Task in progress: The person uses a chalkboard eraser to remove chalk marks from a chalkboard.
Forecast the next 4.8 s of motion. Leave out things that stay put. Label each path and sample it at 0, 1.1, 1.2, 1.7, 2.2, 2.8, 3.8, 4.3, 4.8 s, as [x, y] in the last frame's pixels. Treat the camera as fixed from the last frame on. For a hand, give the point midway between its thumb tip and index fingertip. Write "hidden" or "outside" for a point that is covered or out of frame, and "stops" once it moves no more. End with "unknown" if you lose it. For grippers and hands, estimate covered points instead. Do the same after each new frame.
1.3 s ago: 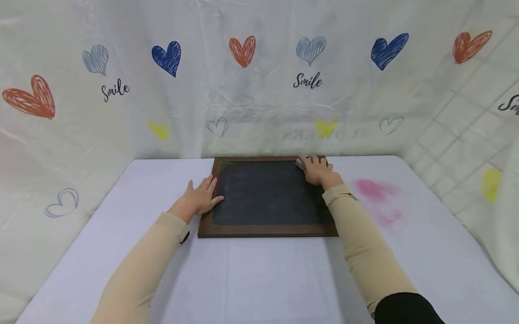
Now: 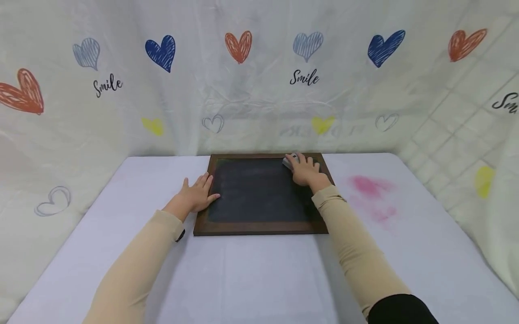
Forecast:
grey chalkboard eraser: [290, 161] [229, 173] [244, 167] [295, 159] [239, 168] [268, 167] [274, 205] [295, 166] [249, 183]
right hand: [295, 162] [235, 175] [249, 169] [301, 159] [247, 171] [275, 168] [282, 208] [300, 168] [257, 185]

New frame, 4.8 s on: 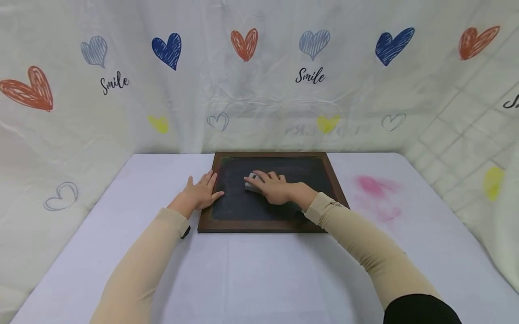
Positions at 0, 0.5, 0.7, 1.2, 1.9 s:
grey chalkboard eraser: [254, 182] [279, 170] [300, 164] [306, 162] [339, 163]
right hand: [262, 184] [285, 173] [306, 166] [313, 162] [346, 163]

